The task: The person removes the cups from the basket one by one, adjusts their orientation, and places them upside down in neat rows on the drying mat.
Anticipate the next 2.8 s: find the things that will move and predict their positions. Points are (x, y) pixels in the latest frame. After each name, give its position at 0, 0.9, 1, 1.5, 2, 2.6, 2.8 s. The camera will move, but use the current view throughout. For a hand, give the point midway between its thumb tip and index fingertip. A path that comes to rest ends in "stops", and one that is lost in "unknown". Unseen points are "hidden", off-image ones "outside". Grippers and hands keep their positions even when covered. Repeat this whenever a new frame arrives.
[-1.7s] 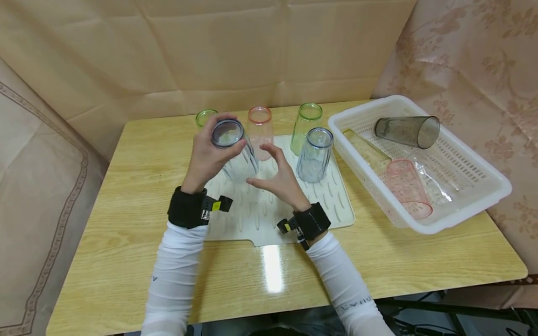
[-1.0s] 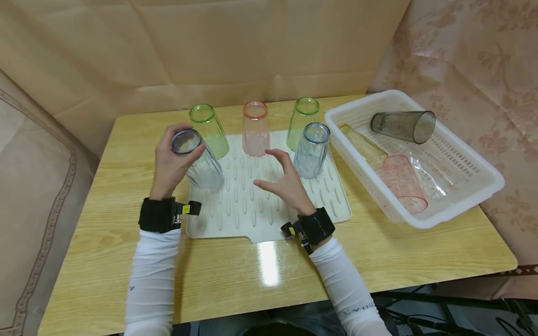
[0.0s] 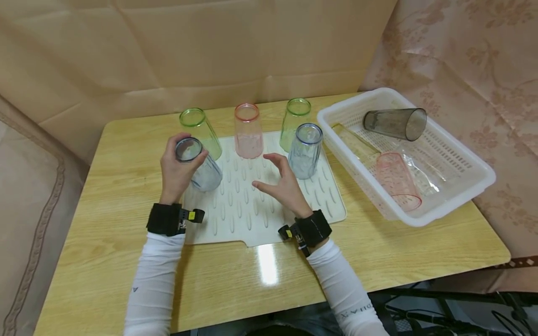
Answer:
left hand: (199, 144) (186, 143) (182, 147) (167, 169) (167, 179) (164, 188) (164, 189)
right hand: (262, 168) (263, 169) (263, 169) (274, 160) (313, 136) (342, 125) (345, 123)

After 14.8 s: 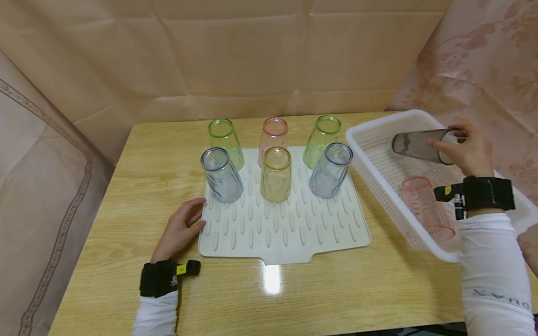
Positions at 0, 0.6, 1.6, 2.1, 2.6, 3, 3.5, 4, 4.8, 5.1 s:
smoky gray translucent cup: (427, 146) (427, 140) (431, 173) (417, 200) (354, 215) (340, 212) (320, 213) (305, 215) (293, 215) (291, 216)
left hand: (207, 212) (206, 211) (206, 210) (206, 210) (206, 210) (206, 210) (212, 211) (242, 213) (274, 209) (276, 211)
right hand: (437, 134) (441, 130) (452, 168) (436, 198) (370, 214) (351, 210) (333, 210) (319, 211) stops

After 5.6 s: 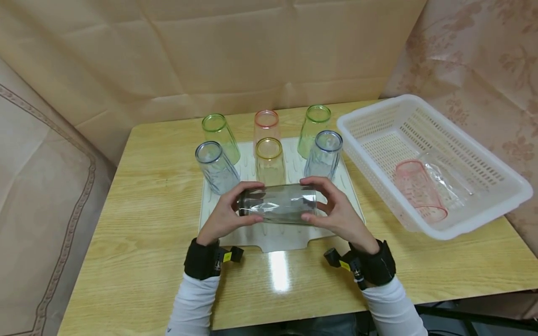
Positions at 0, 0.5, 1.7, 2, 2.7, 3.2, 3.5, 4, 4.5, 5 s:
smoky gray translucent cup: (277, 203) (271, 204) (210, 204) (204, 204) (213, 205) (216, 205) (217, 204) (213, 202) stops
left hand: (264, 202) (256, 201) (202, 202) (199, 203) (211, 203) (219, 205) (224, 202) (224, 192) (243, 193) (270, 202)
right hand: (302, 198) (299, 200) (306, 208) (306, 212) (307, 215) (307, 215) (307, 215) (309, 214) (325, 196) (359, 170)

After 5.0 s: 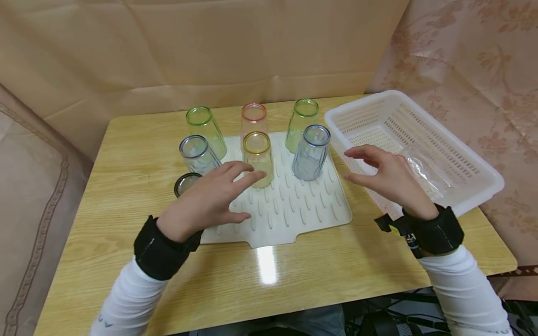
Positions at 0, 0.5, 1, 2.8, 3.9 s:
pink translucent cup: (403, 184) (403, 184) (403, 184) (403, 187) (413, 178)
left hand: (259, 198) (266, 203) (266, 206) (263, 214) (262, 217)
right hand: (347, 165) (379, 148) (395, 162) (379, 168) (391, 151)

